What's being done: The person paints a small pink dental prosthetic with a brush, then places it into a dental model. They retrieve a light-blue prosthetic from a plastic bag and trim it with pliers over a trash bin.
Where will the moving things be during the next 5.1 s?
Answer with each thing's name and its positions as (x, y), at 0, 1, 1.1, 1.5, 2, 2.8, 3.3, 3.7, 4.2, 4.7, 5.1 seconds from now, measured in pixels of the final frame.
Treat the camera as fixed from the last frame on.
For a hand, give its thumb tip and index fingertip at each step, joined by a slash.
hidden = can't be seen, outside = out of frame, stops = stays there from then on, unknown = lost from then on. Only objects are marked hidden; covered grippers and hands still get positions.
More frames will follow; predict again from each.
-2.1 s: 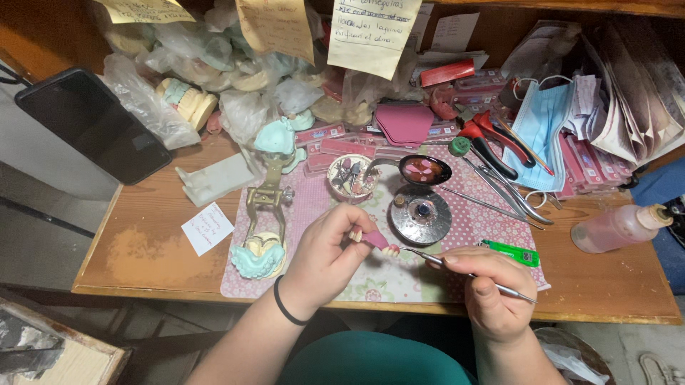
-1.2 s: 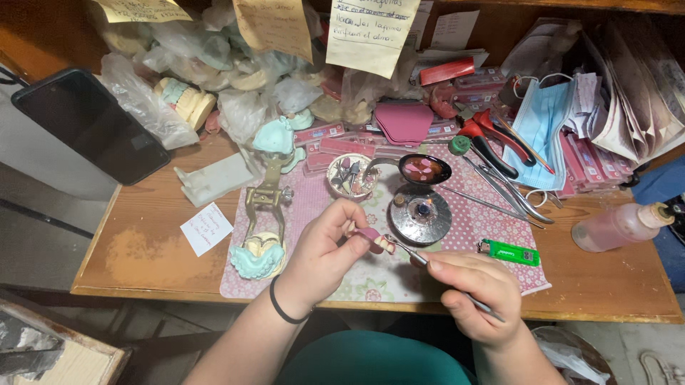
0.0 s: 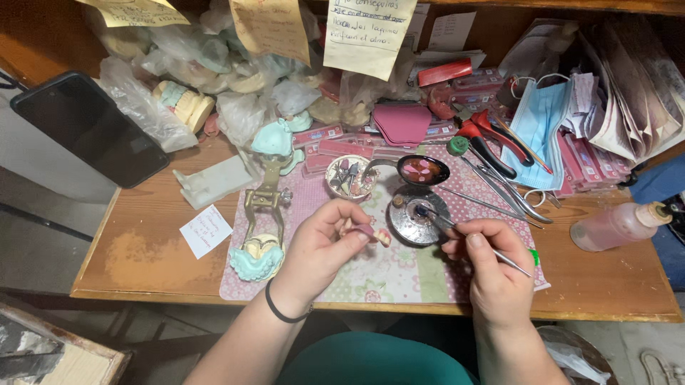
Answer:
metal wax spatula: (475, 242) (439, 279) (437, 280) (435, 283) (432, 283) (432, 284) (432, 283) (435, 282) (438, 286) (493, 222) (523, 224)
right hand: (473, 235)/(462, 228) (436, 298)/(422, 261) (433, 302)/(421, 263) (431, 309)/(418, 267) (430, 312)/(418, 270) (432, 314)/(421, 272) (429, 308)/(420, 267) (433, 307)/(421, 263) (441, 312)/(423, 272) (483, 220)/(479, 207) (516, 230)/(505, 218)

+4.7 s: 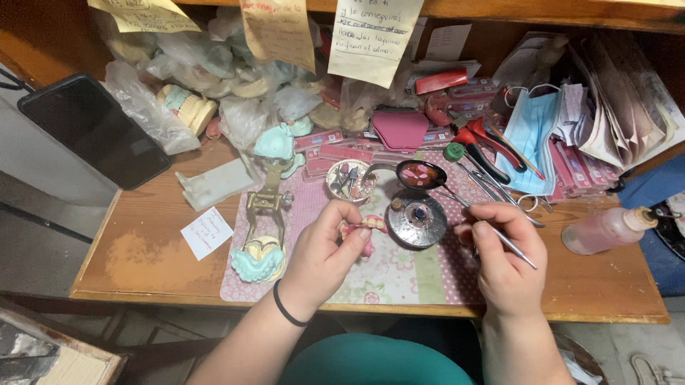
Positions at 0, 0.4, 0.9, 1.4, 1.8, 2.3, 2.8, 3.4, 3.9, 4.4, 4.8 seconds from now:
small pink wax denture: (366, 227) (372, 230) (387, 245) (262, 147) (281, 134) (283, 140) (270, 129) (242, 150) (239, 161) (241, 172) (249, 198)
metal wax spatula: (489, 226) (518, 228) (470, 228) (470, 229) (471, 231) (469, 231) (470, 233) (461, 234) stops
brass articulator with dental models: (265, 216) (265, 216) (265, 216) (265, 216) (265, 216) (265, 216) (263, 209) (250, 219) (249, 218) (251, 221) (263, 219)
left hand: (364, 232)/(357, 228) (371, 234)/(366, 229) (374, 245)/(383, 219) (260, 142)/(259, 126) (278, 128)/(273, 126) (279, 145)/(285, 129) (266, 129)/(272, 115) (262, 164)/(257, 125) (252, 170)/(255, 132) (256, 179)/(253, 135) (267, 222)/(256, 152)
right hand: (480, 224)/(476, 211) (511, 233)/(501, 222) (474, 237)/(464, 225) (478, 229)/(474, 225) (486, 228)/(480, 225) (485, 229)/(478, 227) (490, 230)/(484, 228) (264, 187)/(268, 132) (268, 179)/(268, 139) (267, 181)/(261, 145) (278, 195)/(266, 157)

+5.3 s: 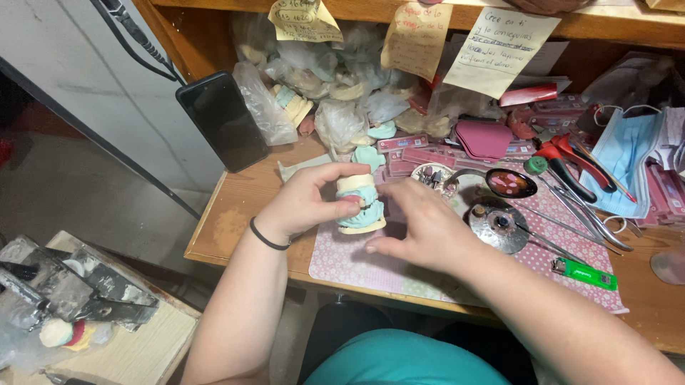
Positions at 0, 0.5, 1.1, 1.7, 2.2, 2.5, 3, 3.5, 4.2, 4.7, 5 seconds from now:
small pink wax denture: (356, 202) (349, 208) (346, 211) (354, 220) (356, 217) (359, 220) (358, 223) (355, 216) stops
brass articulator with dental models: (360, 204) (358, 209) (357, 212) (362, 215) (364, 217) (365, 217) (363, 221) (364, 217) stops
left hand: (361, 209)/(365, 167) (359, 261)/(368, 177) (361, 241)/(367, 183) (362, 215)/(368, 168) (359, 212)/(369, 177) (363, 215)/(370, 178) (359, 222)/(372, 185) (374, 248)/(377, 179) (364, 243)/(372, 174) (368, 247)/(371, 181) (370, 247)/(372, 179)

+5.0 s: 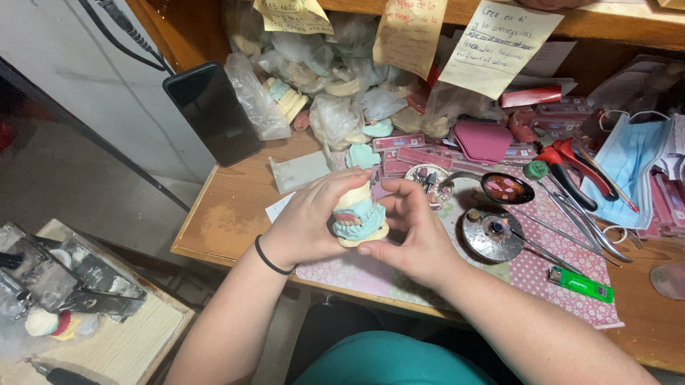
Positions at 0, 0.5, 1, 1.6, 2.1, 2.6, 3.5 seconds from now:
small pink wax denture: (347, 218) (348, 215) (375, 234) (374, 226) (371, 229) hidden hidden
brass articulator with dental models: (358, 214) (358, 212) (378, 225) (373, 207) (369, 207) (364, 205) (351, 219)
small white paper note: (278, 207) (278, 207) (278, 207) (278, 207) (292, 220) hidden hidden
left hand: (364, 247)/(368, 177) (367, 243)/(364, 177) (360, 248)/(373, 208) (292, 222)/(278, 201) (302, 217)/(299, 201) (357, 232)/(362, 194) (370, 275)/(348, 204)
right hand: (361, 251)/(386, 187) (366, 248)/(391, 179) (364, 263)/(368, 182) (363, 253)/(373, 186) (361, 253)/(372, 189) (356, 258)/(367, 202) (376, 263)/(364, 198)

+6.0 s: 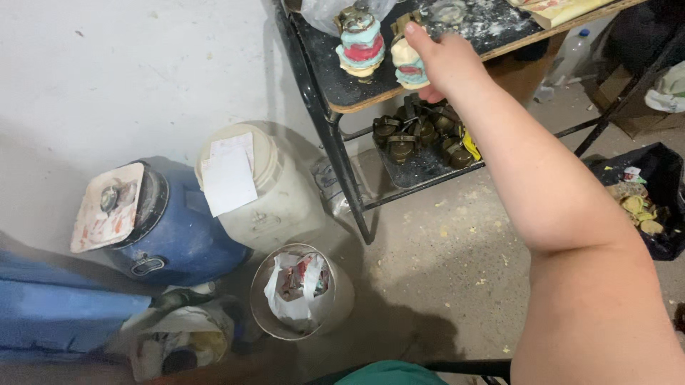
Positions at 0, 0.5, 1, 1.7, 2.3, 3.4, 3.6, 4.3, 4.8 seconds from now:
small pink wax denture: (410, 72) (420, 58) hidden hidden hidden hidden hidden hidden hidden
right hand: (410, 26)/(425, 54) (431, 10)/(458, 24) (261, 330)/(247, 319) outside outside unknown

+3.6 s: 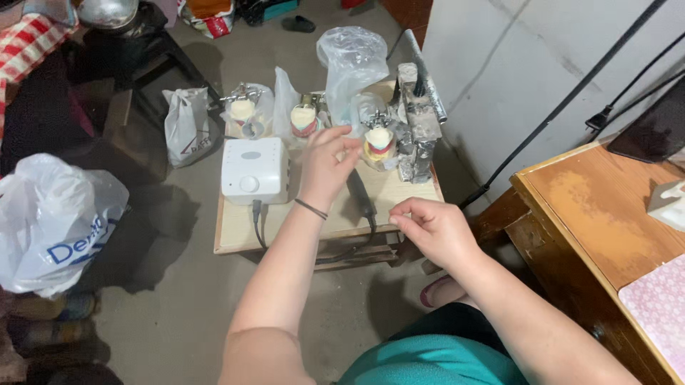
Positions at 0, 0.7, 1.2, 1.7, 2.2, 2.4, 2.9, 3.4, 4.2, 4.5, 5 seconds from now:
translucent plastic bag: (350, 73) (340, 66) (430, 23) outside outside (675, 285) (650, 266) (642, 263) (664, 279) (680, 282) outside
light-blue dental cast: hidden hidden (415, 97) outside outside outside (662, 274) (661, 279) outside outside outside
left hand: (359, 147)/(359, 139) (335, 41)/(330, 43) outside outside (665, 298)/(671, 308) (632, 324)/(619, 311) (638, 279)/(650, 235) (618, 284)/(638, 264) (647, 293)/(616, 275) (663, 286)/(648, 275) (669, 266)/(659, 258)
right hand: (396, 218)/(392, 217) (420, 256)/(411, 233) (495, 277)/(487, 259) outside outside outside (665, 318)/outside (663, 300)/outside outside outside outside

